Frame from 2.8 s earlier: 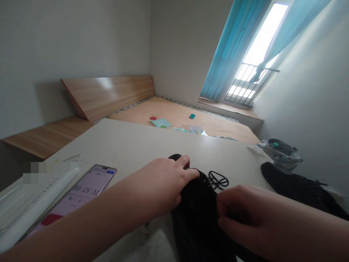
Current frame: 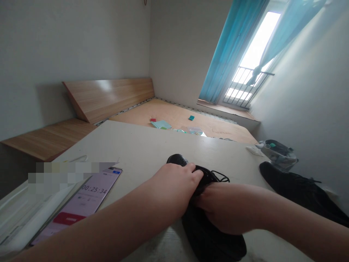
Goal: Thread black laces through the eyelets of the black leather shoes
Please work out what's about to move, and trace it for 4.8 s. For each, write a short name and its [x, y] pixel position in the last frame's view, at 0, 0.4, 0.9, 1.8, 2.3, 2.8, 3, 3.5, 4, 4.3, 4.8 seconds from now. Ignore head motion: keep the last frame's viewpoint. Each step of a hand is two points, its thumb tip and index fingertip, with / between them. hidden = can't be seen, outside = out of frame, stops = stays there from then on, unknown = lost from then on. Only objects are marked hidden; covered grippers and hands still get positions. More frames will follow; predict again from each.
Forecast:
black leather shoe: [200, 217] [202, 209] [209, 200] [203, 194] [204, 199] stops
black shoelace: [220, 178] [220, 178] [220, 178] [223, 170] [221, 143] [190, 110] [188, 114] [204, 140] [173, 112] [173, 108] [204, 161]
left hand: [183, 189]/[198, 181] [184, 189]/[199, 180] [202, 206]/[205, 200] [217, 227]/[209, 229] [223, 153]/[211, 159] [121, 81]/[125, 74] [118, 84]/[120, 74] [210, 141]/[212, 155] unknown

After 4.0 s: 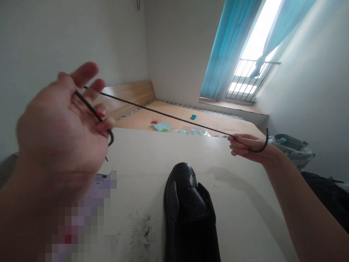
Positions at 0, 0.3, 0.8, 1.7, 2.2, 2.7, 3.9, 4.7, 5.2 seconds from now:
black shoelace: [161, 114] [155, 111] [195, 166] [194, 164] [201, 169] [197, 174] [184, 169] [154, 199] [157, 196]
right hand: [234, 135]/[231, 139] [251, 129]/[248, 130] [214, 164]/[216, 166] [206, 191]/[209, 194] [244, 145]/[252, 169] [222, 154]/[208, 154] [187, 160]/[188, 172] [173, 182]/[179, 183] [183, 189]/[176, 190]

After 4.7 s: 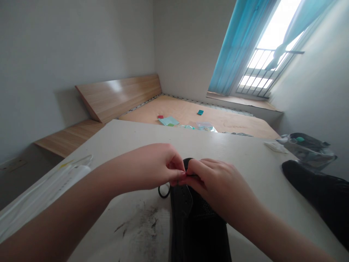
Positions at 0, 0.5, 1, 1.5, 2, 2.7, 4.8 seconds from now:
black shoelace: [164, 194] [166, 191] [165, 191] [178, 180] [203, 172] [215, 169] [240, 164]
left hand: [180, 175]/[172, 187] [172, 179]/[167, 187] [173, 175]/[169, 183] [170, 179]/[168, 187] [192, 170]/[185, 178] [204, 138]/[202, 144] unknown
right hand: [182, 178]/[189, 179] [193, 186]/[185, 186] [192, 186]/[186, 187] [191, 186]/[185, 187] [199, 163]/[198, 168] [225, 143]/[223, 133] [266, 136]/[280, 174]

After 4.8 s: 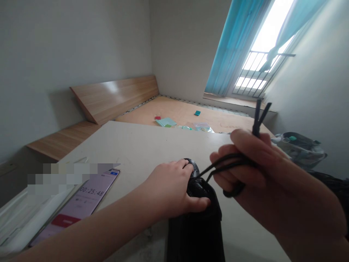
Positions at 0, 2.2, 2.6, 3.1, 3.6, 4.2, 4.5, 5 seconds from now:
black shoelace: [226, 162] [195, 178] [193, 178] [193, 178] [193, 177] [196, 180] [198, 179] [196, 182]
right hand: [247, 135]/[261, 170] [209, 191]/[215, 194] [214, 196]/[218, 200] [216, 195]/[219, 201] [214, 196]/[220, 203] [205, 183]/[204, 185] [216, 199]/[210, 201] [212, 193]/[204, 194]

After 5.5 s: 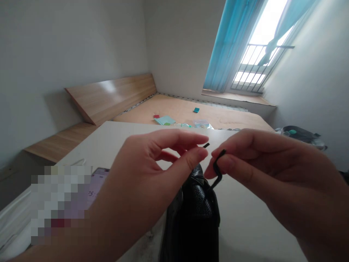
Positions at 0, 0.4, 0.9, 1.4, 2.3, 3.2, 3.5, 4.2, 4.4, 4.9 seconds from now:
black leather shoe: [194, 215] [194, 215] [194, 215] [194, 215] [196, 217] [196, 217] [198, 229] [196, 235] [196, 230] [196, 210]
black shoelace: [216, 175] [217, 175] [205, 181] [214, 179] [200, 171] [201, 167] [200, 167] [192, 178] [202, 169] [209, 165]
left hand: [205, 150]/[213, 145] [213, 151]/[210, 153] [216, 156]/[213, 161] [188, 158]/[204, 135] [198, 182]/[197, 182] [198, 180]/[200, 186] [203, 208]/[201, 195] [210, 217]/[211, 213] [211, 210]/[205, 193] [212, 180]/[213, 199]
right hand: [212, 157]/[215, 164] [209, 154]/[213, 157] [202, 158]/[208, 169] [217, 165]/[217, 181] [209, 178]/[214, 196] [205, 174]/[212, 187] [201, 174]/[209, 191] [194, 184]/[213, 217] [196, 152]/[203, 177] [206, 137]/[207, 154]

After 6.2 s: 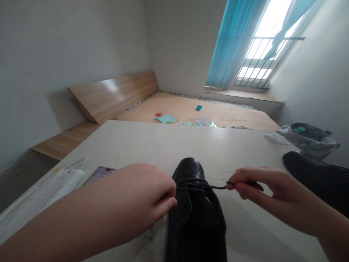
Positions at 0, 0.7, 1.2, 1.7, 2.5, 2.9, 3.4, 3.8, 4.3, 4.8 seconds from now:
black shoelace: [197, 185] [198, 184] [201, 183] [204, 183] [204, 187] [202, 186] [215, 191] hidden hidden [208, 169]
right hand: [230, 189]/[230, 199] [226, 208]/[235, 223] [223, 208]/[235, 225] [214, 202]/[221, 216] [225, 215]/[214, 215] [222, 208]/[214, 217] [224, 200]/[220, 208] unknown

